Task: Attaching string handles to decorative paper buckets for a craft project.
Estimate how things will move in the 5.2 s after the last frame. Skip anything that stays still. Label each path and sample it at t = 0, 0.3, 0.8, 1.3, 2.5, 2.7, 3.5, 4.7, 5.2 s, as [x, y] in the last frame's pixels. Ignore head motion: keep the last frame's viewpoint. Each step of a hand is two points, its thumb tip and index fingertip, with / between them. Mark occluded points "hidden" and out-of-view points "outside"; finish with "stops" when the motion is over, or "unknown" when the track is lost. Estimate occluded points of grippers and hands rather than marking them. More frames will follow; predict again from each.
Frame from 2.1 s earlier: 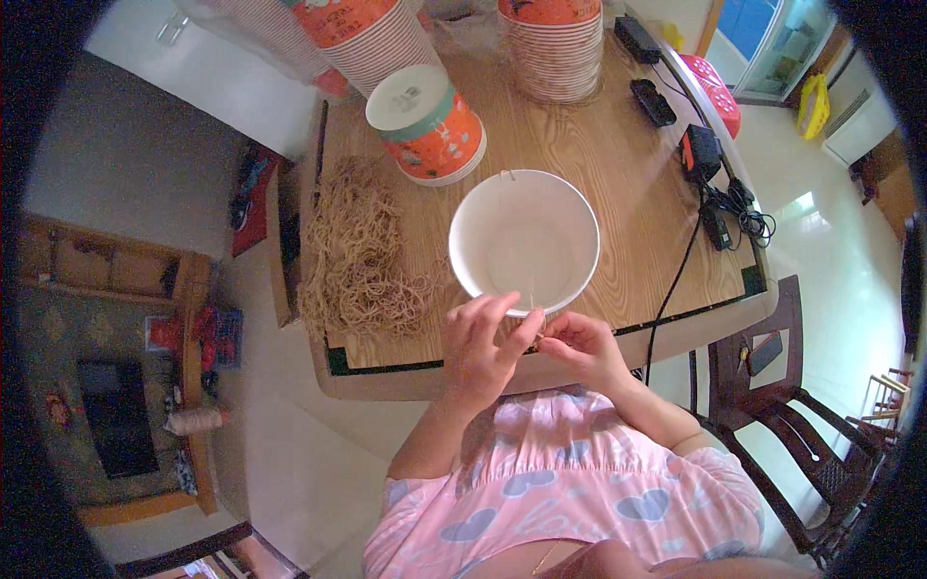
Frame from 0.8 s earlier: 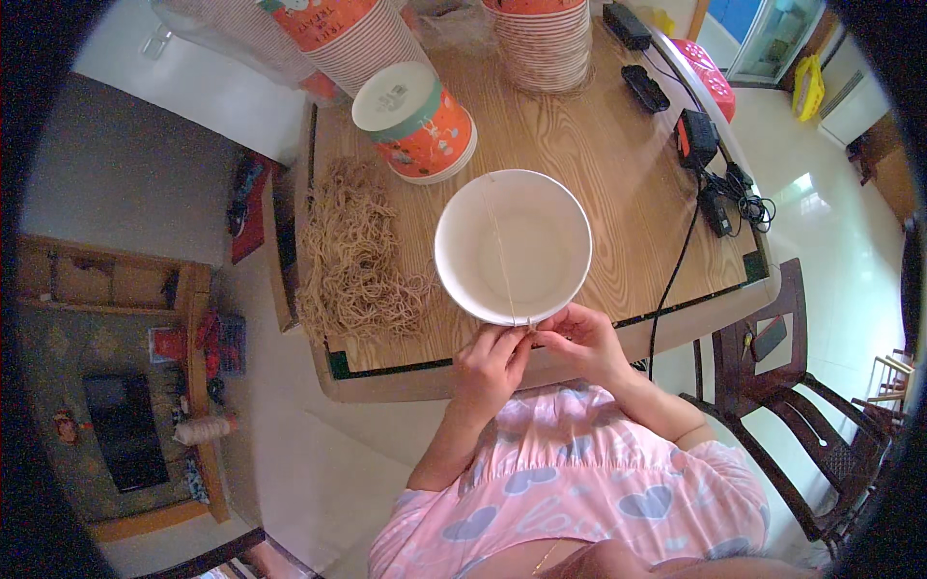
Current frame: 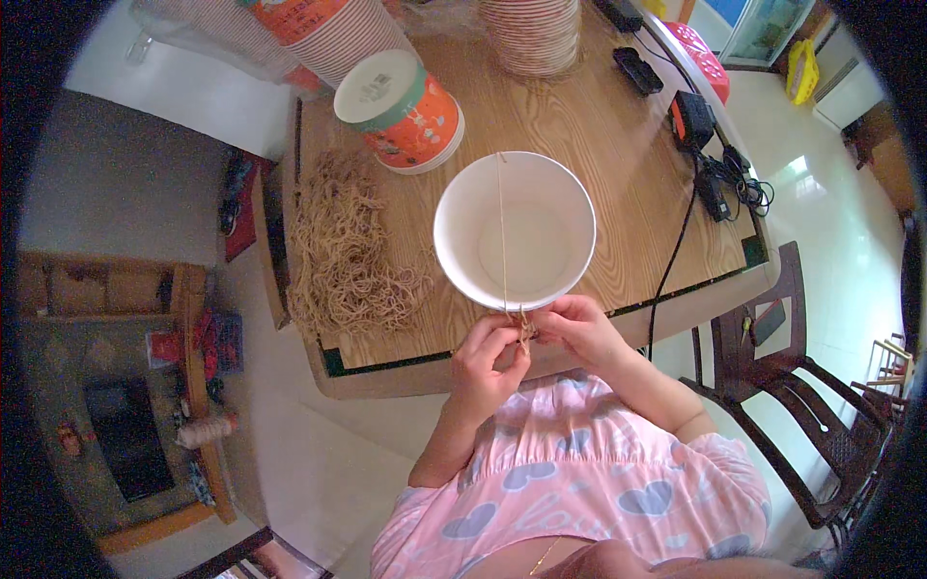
piece of twine string: [507, 298] [506, 298] [499, 299] [496, 299] [493, 298] [492, 298] [474, 294] stops
left hand: [523, 344]/[518, 335] [522, 344]/[517, 335] [518, 340]/[515, 331] [517, 339]/[514, 331] [519, 336]/[514, 329] [517, 338]/[515, 335] [507, 327]/[500, 314] [508, 329]/[505, 321] [509, 329]/[508, 319]

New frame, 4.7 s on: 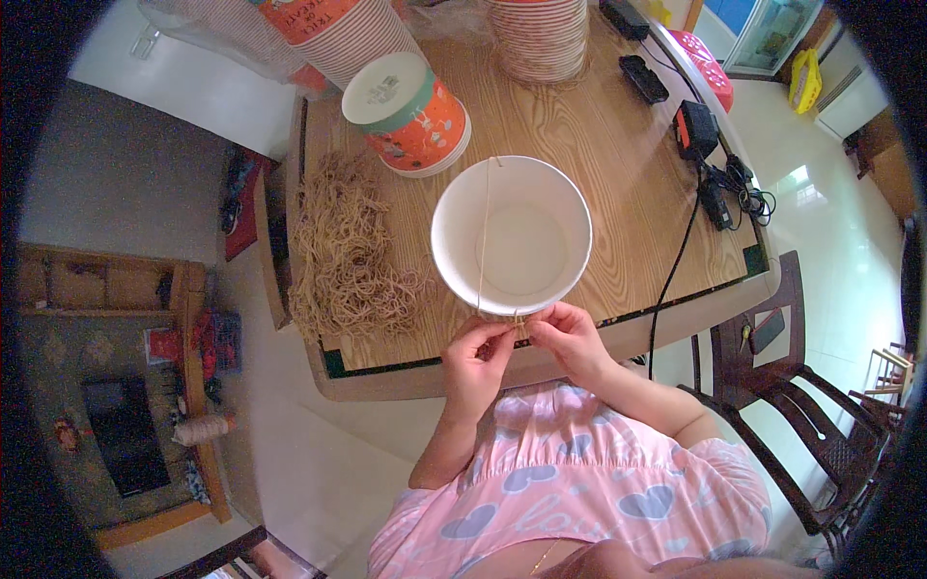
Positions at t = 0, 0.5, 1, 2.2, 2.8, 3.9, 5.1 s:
piece of twine string: [479, 300] [483, 301] [484, 299] [505, 305] [515, 301] [557, 300] [539, 286]
left hand: [511, 334]/[509, 327] [513, 334]/[512, 324] [514, 334]/[511, 324] [522, 316]/[522, 314] [525, 323]/[523, 314] [518, 326]/[515, 319] [523, 308]/[521, 298]
right hand: [532, 326]/[530, 323] [531, 321]/[528, 320] [525, 325]/[527, 324] [533, 325]/[529, 319] [534, 324]/[532, 319] [558, 320]/[558, 315] [550, 314]/[550, 308]

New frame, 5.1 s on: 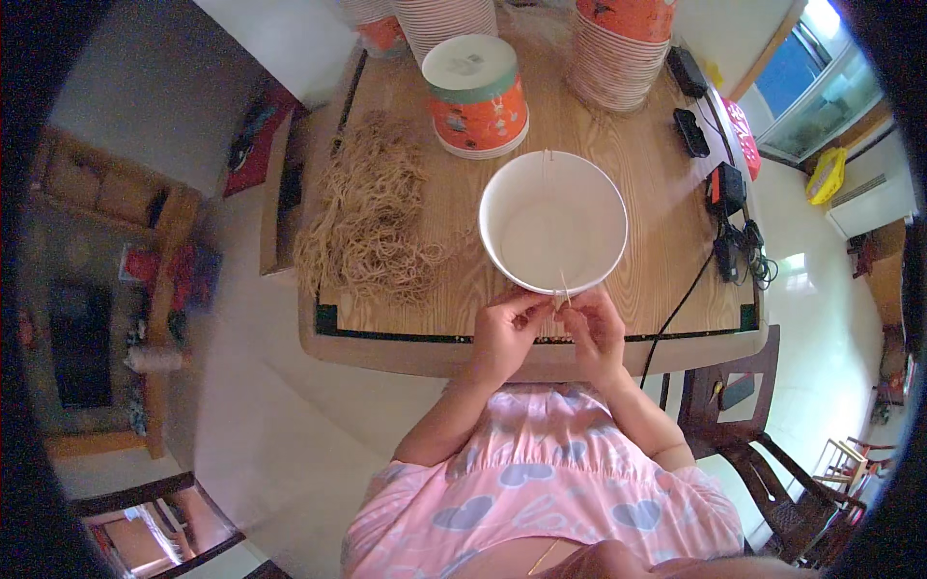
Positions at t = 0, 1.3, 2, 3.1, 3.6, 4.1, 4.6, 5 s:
orange paper bucket with white inside: [553, 223] [602, 222] [571, 221] [562, 222] [561, 225] [540, 221] [549, 211] [534, 214]
piece of twine string: [563, 288] [587, 288] [609, 276] [590, 245] [593, 261] [582, 268] [589, 265] [584, 255]
left hand: [545, 305]/[544, 295] [546, 281]/[557, 280] [573, 277]/[571, 267] [575, 268]/[582, 253] [581, 276]/[594, 249] [576, 284]/[573, 270] [565, 280]/[566, 267] [568, 285]/[567, 272]
right hand: [566, 318]/[569, 312] [575, 322]/[579, 320] [640, 273]/[644, 272] [588, 284]/[598, 275] [593, 279]/[601, 277] [583, 289]/[588, 285] [589, 297]/[594, 299] [573, 289]/[576, 279]

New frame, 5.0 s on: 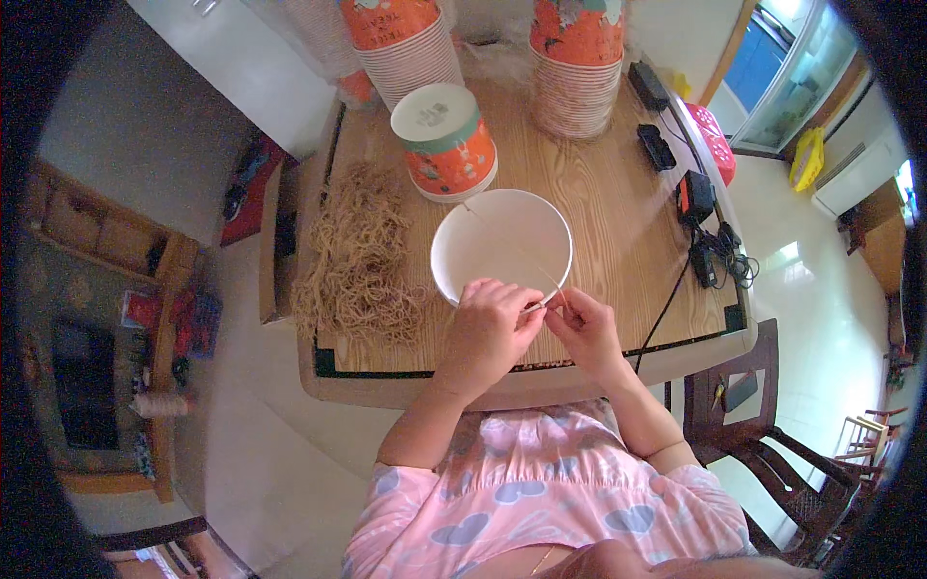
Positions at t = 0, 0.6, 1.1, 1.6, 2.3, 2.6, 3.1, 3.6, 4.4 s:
piece of twine string: [555, 282] [537, 283] [541, 279] [536, 285] [538, 287] [537, 291] [536, 288] [538, 282] [535, 281]
left hand: [539, 313]/[536, 300] [528, 307]/[528, 292] [526, 301]/[528, 288] [526, 307]/[527, 292] [522, 316]/[524, 301] [524, 315]/[525, 302] [524, 315]/[526, 302] [522, 313]/[526, 300] [514, 305]/[515, 296]

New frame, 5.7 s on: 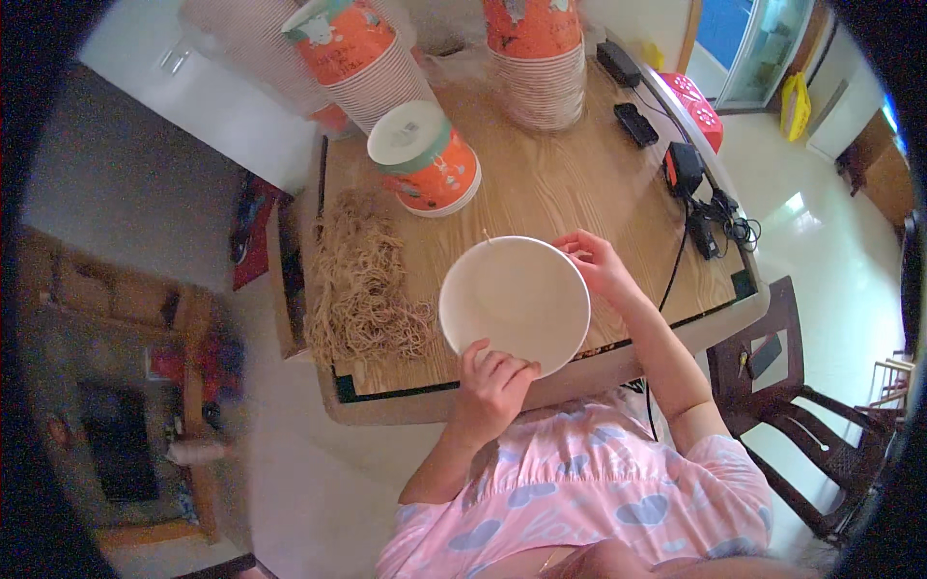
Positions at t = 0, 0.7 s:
orange paper bucket with white inside: [514, 305] [532, 114]
left hand: [526, 379]/[533, 369] [531, 327]/[529, 304]
right hand: [558, 252]/[554, 247] [623, 107]/[603, 56]

